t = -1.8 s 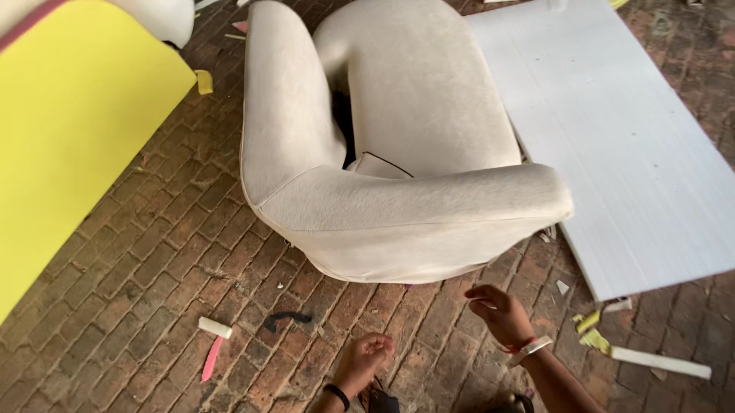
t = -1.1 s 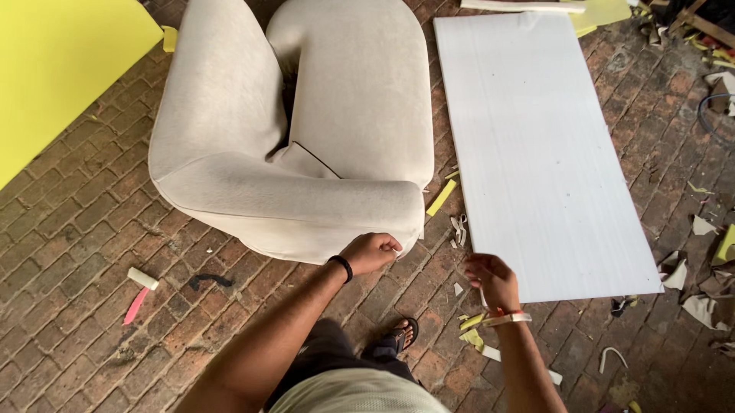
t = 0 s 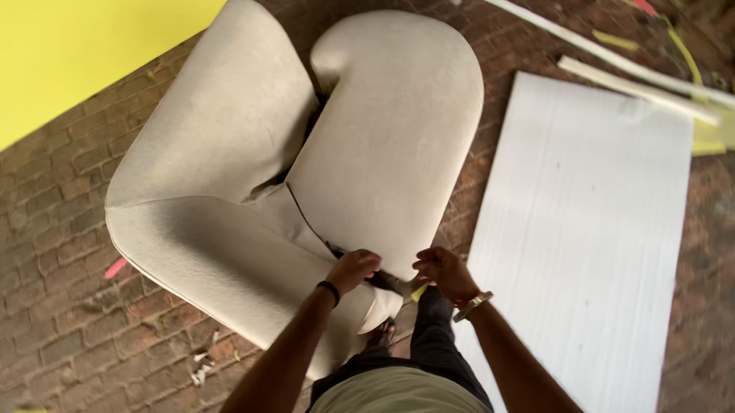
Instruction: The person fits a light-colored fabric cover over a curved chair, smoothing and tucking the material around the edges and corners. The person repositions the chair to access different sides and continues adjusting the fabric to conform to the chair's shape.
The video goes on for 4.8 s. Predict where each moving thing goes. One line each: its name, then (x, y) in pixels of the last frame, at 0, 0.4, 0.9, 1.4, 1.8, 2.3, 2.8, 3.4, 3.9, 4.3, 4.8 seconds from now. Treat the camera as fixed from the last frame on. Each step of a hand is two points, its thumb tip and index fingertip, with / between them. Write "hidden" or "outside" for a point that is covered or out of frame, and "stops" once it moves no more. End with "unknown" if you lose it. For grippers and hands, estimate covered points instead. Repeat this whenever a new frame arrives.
left hand: (378, 261)/(380, 259) (372, 208)/(370, 206) (372, 179)/(372, 177) (353, 206)/(355, 209) (365, 138)/(367, 143) (287, 68)/(288, 75) (360, 79)/(358, 91) (395, 103)/(393, 107) (353, 132)/(350, 140) (228, 98)/(223, 106) (369, 28)/(362, 37)
right hand: (422, 267)/(421, 256) (403, 174)/(397, 168) (450, 136)/(443, 131) (410, 162)/(405, 159) (423, 116)/(419, 116) (468, 32)/(463, 30) (511, 41)/(508, 37) (446, 80)/(444, 81) (387, 63)/(385, 66) outside outside

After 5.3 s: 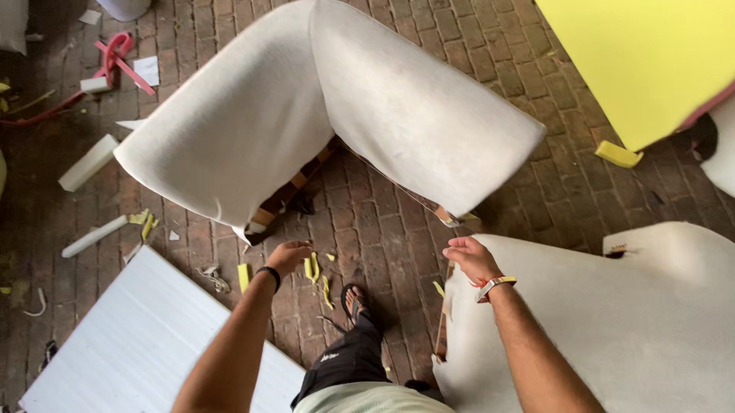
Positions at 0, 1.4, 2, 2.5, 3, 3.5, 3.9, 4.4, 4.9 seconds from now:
curved chair backrest with cream fabric cover: (322, 98) (336, 94) (331, 121) (302, 164) (285, 220) (271, 309) (250, 376) outside outside
left hand: (316, 246)/(318, 244) (215, 97)/(213, 117) (194, 144)/(204, 157) (145, 170)/(157, 174) (142, 170)/(148, 184) (124, 203)/(125, 214) (45, 271)/(55, 275) outside (0, 398)/(14, 398)
right hand: (445, 251)/(450, 244) (434, 81)/(431, 105) (434, 110)/(437, 133) (419, 189)/(423, 215) (355, 342)/(356, 360) outside outside outside outside

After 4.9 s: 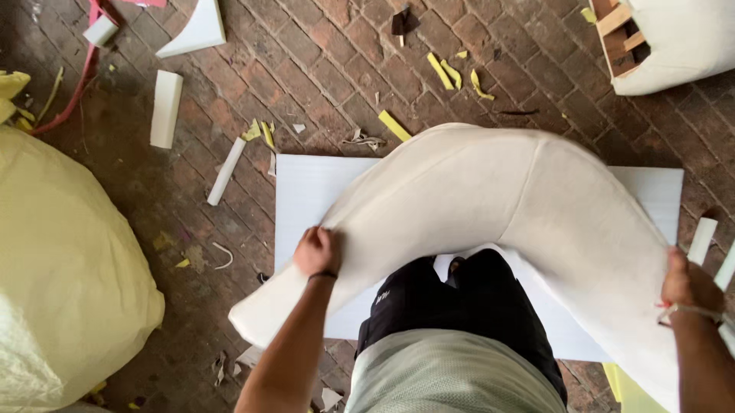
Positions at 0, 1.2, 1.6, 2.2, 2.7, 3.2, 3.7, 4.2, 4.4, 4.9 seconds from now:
curved chair backrest with cream fabric cover: (511, 206) (457, 147) (457, 147) (457, 147) (457, 147) (457, 147) (431, 226) (439, 239) (444, 239) (437, 242)
left hand: (324, 228)/(327, 233) (426, 293)/(425, 267) (496, 364)/(495, 351) (582, 379)/(578, 366) (566, 330)/(569, 318) (566, 312)/(569, 297) (563, 290)/(568, 276) (572, 282)/(565, 280) (586, 298)/(572, 292) (579, 297)/(571, 292)
right hand: (674, 248)/(673, 282) (523, 378)/(530, 373) (533, 400)/(537, 396) (606, 375)/(605, 367) (582, 329)/(588, 318) (602, 289)/(595, 283) (585, 249)/(568, 243) (600, 244)/(587, 243) (583, 252)/(573, 258) (572, 247)/(561, 251)

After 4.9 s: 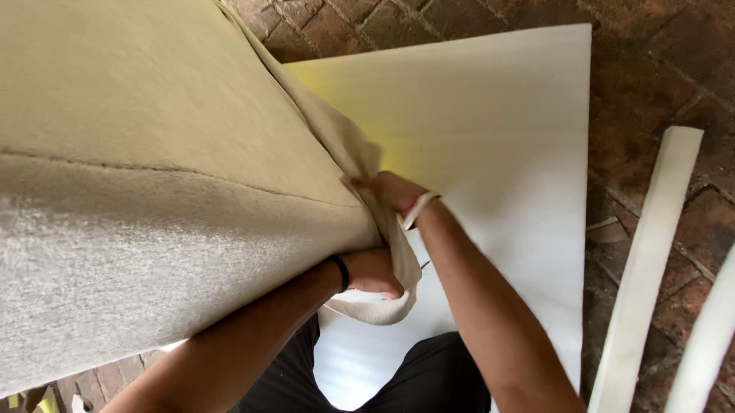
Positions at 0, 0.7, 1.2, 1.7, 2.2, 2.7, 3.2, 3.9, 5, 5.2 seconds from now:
curved chair backrest with cream fabric cover: (167, 178) (177, 196) (191, 170) (185, 175) (210, 174) (236, 168) (336, 141) (350, 124) (278, 33) (203, 11)
left hand: (392, 291)/(387, 282) (405, 310)/(402, 303) (390, 306)/(396, 296) (387, 330)/(383, 326) (365, 285)/(344, 266) (341, 283)/(329, 276) (324, 273)/(322, 272) (289, 250)/(320, 251) (291, 220)/(311, 239) (228, 180)/(259, 170)
right hand: (352, 179)/(362, 199) (372, 201)/(372, 219) (408, 221)/(408, 235) (409, 216)/(411, 230) (406, 220)/(414, 228) (391, 238)/(412, 230) (339, 311)/(350, 274) (304, 312)/(317, 278) (115, 303)/(16, 275) (164, 299)/(136, 237)

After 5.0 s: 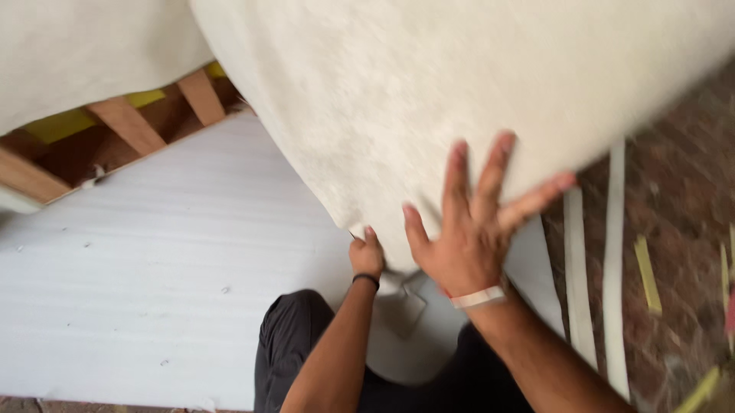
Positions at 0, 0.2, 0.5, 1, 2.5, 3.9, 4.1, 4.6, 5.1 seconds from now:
curved chair backrest with cream fabric cover: (379, 92) (301, 51) (224, 19) outside outside outside outside (262, 3) (290, 45)
left hand: (370, 222)/(372, 243) (323, 182)/(339, 181) (297, 150)/(302, 165) (292, 175)/(290, 191) outside outside outside (237, 49)/(260, 11) (249, 124)/(274, 103)
right hand: (413, 212)/(463, 156) (379, 236)/(398, 178) (322, 210)/(317, 159) (301, 198)/(292, 164) outside (252, 62)/(249, 66) (242, 67)/(243, 64) (260, 98)/(265, 100) (265, 112)/(271, 111)

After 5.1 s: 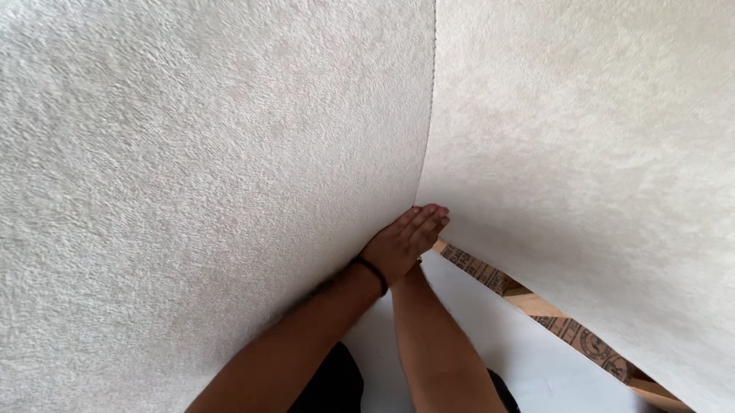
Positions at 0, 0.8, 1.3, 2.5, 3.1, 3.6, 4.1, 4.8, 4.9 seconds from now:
curved chair backrest with cream fabric cover: (425, 138) (411, 132) (421, 145) (434, 135) (437, 170) (442, 160) (461, 197) (461, 194) (460, 201)
left hand: (415, 253)/(442, 223) (395, 249)/(405, 201) (427, 269)/(410, 217) (406, 276)/(418, 232) (437, 383)/(446, 312) (443, 302)/(447, 278) (441, 318)/(457, 308) stops
right hand: (410, 220)/(409, 212) (422, 240)/(411, 215) (413, 259)/(410, 249) (415, 272)/(414, 262) (466, 311)/(459, 300) (470, 347)/(483, 307) (440, 366)/(461, 361) (477, 335)/(468, 336) (474, 332)/(463, 335)

